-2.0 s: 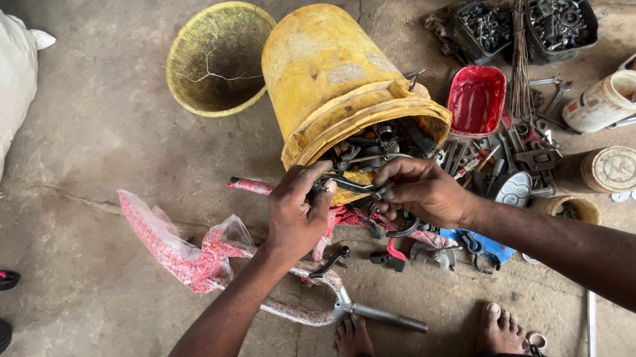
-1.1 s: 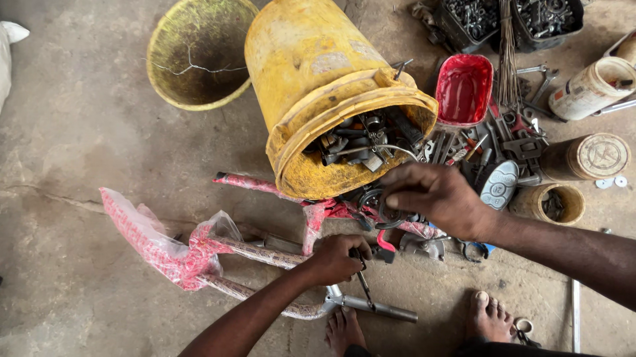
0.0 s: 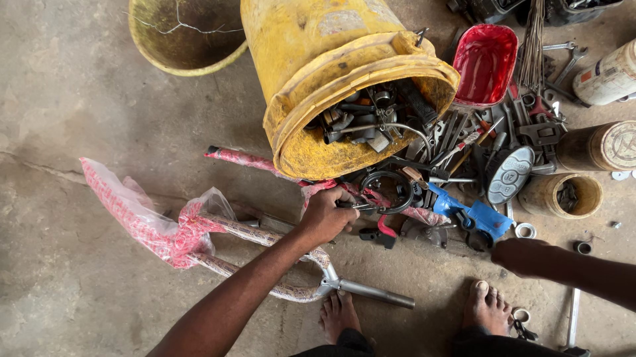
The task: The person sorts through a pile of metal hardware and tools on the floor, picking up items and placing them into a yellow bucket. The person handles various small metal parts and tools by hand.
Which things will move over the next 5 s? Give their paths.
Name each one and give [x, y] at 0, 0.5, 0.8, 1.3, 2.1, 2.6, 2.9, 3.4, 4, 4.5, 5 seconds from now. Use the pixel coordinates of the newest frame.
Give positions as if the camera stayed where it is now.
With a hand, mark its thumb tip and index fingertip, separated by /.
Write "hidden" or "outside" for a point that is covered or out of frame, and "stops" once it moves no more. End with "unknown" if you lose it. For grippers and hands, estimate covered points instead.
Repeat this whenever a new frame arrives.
yellow plastic bucket: [343, 79] [343, 79] [343, 79] [371, 53] [347, 43] [333, 50] [325, 41] [311, 3] [313, 22] [305, 13] [310, 17]
black curved brake arm: [358, 206] [379, 197] hidden hidden hidden hidden hidden hidden hidden hidden hidden
curved chrome rod: [388, 125] [388, 125] [388, 125] [388, 125] [388, 125] [385, 180] [383, 205] [381, 197] stops
left hand: [355, 213]/[353, 208] [380, 209]/[375, 199] [364, 129]/[361, 84] [370, 8]/outside [319, 17]/outside [313, 23]/outside [302, 46]/outside [300, 40]/outside [305, 41]/outside [302, 33]/outside [307, 32]/outside
right hand: [508, 265]/[503, 263] [411, 224]/[392, 175] [401, 189]/[392, 184] [437, 159]/[441, 161] [442, 165]/[447, 162] [399, 112]/[384, 103] [391, 196]/[383, 198] [285, 39]/[286, 26] [285, 116]/[283, 104] [323, 34]/[325, 31] [328, 11]/[328, 6]

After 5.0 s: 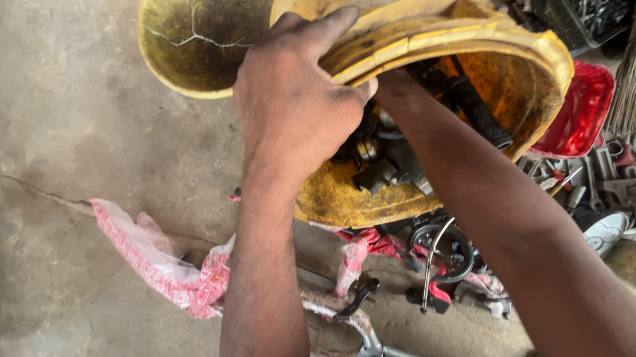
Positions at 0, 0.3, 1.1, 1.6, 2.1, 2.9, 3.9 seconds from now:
yellow plastic bucket: [417, 94] [428, 105] [420, 95] [418, 99] [423, 98] [421, 67] [425, 58]
small metal clamp ring: hidden [383, 110] [402, 142] [393, 149] hidden hidden hidden
left hand: [370, 78]/outside [375, 79]/[359, 1] [370, 88]/[356, 11] [367, 85]/[350, 8] [366, 74]/outside [376, 77]/outside [377, 86]/[358, 6]
right hand: [373, 32]/[373, 26] [387, 109]/[380, 99] [390, 162]/[408, 123] [386, 174]/[394, 133] [385, 174]/[387, 173] [355, 48]/[370, 18] [373, 39]/[388, 8]

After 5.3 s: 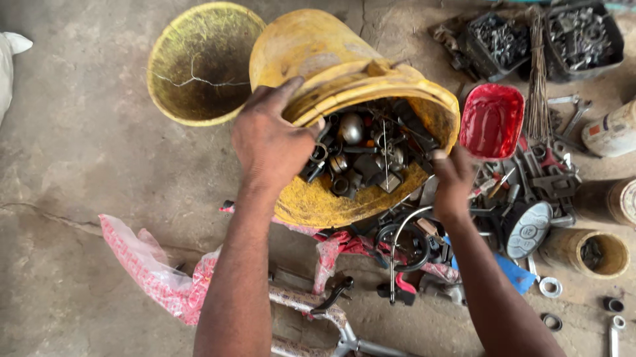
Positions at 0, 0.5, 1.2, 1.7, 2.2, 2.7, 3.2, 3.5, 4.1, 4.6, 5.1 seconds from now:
yellow plastic bucket: [353, 114] [349, 119] [312, 129] [310, 128] [301, 145] [302, 137] [296, 130] [294, 129] [301, 127] [301, 118] [310, 122]
left hand: [319, 123]/[298, 77] [303, 137]/[273, 103] [301, 223]/[292, 218] [334, 201]/[284, 161] [284, 138]/[261, 112] [275, 132]/[254, 105] [277, 133]/[255, 106] [284, 135]/[261, 107] [311, 128]/[287, 99] [325, 146]/[300, 110] [323, 145]/[301, 113]
right hand: [436, 156]/[436, 145] [430, 132]/[429, 129] [349, 108]/[346, 68] [377, 113]/[363, 83] [380, 126]/[387, 104] [357, 184]/[355, 180] [285, 132]/[288, 106] [259, 188]/[254, 167] [317, 177]/[319, 164] [295, 187]/[294, 172] [320, 129]/[321, 119]

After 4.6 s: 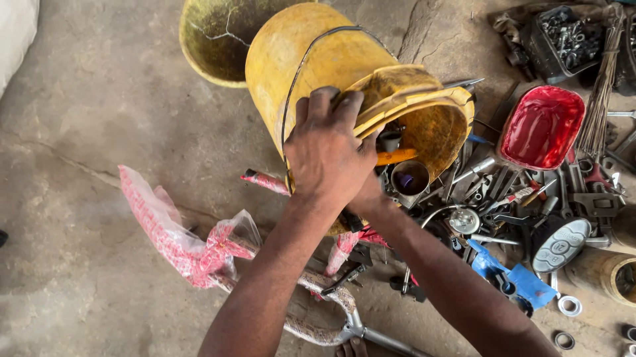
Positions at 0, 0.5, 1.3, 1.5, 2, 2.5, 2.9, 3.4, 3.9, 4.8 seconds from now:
yellow plastic bucket: [353, 104] [363, 111] [360, 112] [362, 113] [366, 122] [361, 128] [369, 133] [368, 131] [382, 131] [380, 138]
long silver bolt: [383, 226] [383, 226] [383, 226] [383, 226] [383, 226] [383, 226] [383, 226] [389, 230] [391, 224] [409, 263]
left hand: [373, 139]/[355, 95] [372, 138]/[355, 98] [355, 138]/[341, 98] [356, 139]/[341, 96] [356, 138]/[347, 102] [360, 124]/[345, 87] [352, 114]/[339, 83] [355, 113]/[339, 83] [385, 130]/[373, 96] [407, 159]/[390, 119]
right hand: [324, 175]/[325, 158] [359, 116]/[362, 106] [392, 146]/[388, 142] [397, 195]/[391, 191] [364, 283]/[353, 273] [389, 288]/[375, 278] [400, 247]/[403, 224] [400, 246]/[407, 231] [416, 238]/[413, 229] [446, 233]/[441, 234]

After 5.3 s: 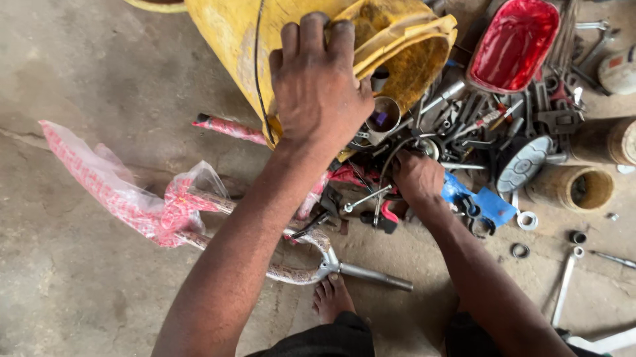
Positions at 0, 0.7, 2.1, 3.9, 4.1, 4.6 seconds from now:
yellow plastic bucket: [328, 55] [329, 33] [306, 51] [308, 48] [306, 46] [290, 9]
short dark metal sleeve: hidden [424, 172] [388, 229] [413, 257] stops
left hand: [365, 80]/[341, 30] [371, 81]/[352, 28] [292, 69]/[263, 39] [270, 0]/outside [278, 14]/outside [284, 27]/outside
right hand: [396, 164]/[397, 162] [418, 164]/[410, 156] [402, 237]/[388, 233] [349, 109]/[351, 102] [332, 93]/[333, 86] [240, 79]/[232, 49]

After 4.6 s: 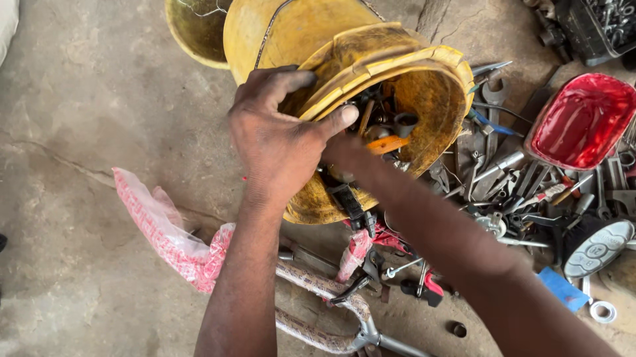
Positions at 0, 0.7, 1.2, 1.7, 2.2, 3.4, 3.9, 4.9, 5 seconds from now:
yellow plastic bucket: [353, 99] [344, 79] [341, 87] [346, 88] [353, 107] [364, 99] [349, 96] [348, 151] [343, 139]
shiny threaded ring nut: hidden hidden hidden [395, 180] [420, 226] hidden hidden hidden hidden
left hand: [346, 114]/[308, 83] [347, 113]/[310, 78] [358, 118]/[321, 86] [373, 147]/[351, 116] [365, 153]/[346, 121] [354, 102]/[318, 64] [335, 101]/[292, 62] [291, 192]/[228, 160] [274, 177]/[218, 146]
right hand: [296, 136]/[291, 110] [349, 69]/[349, 63] [362, 69]/[365, 59] [415, 179]/[392, 181] [444, 238]/[422, 231] [452, 171]/[452, 160] [404, 143]/[404, 135] [435, 108]/[447, 82] [435, 105]/[444, 86]

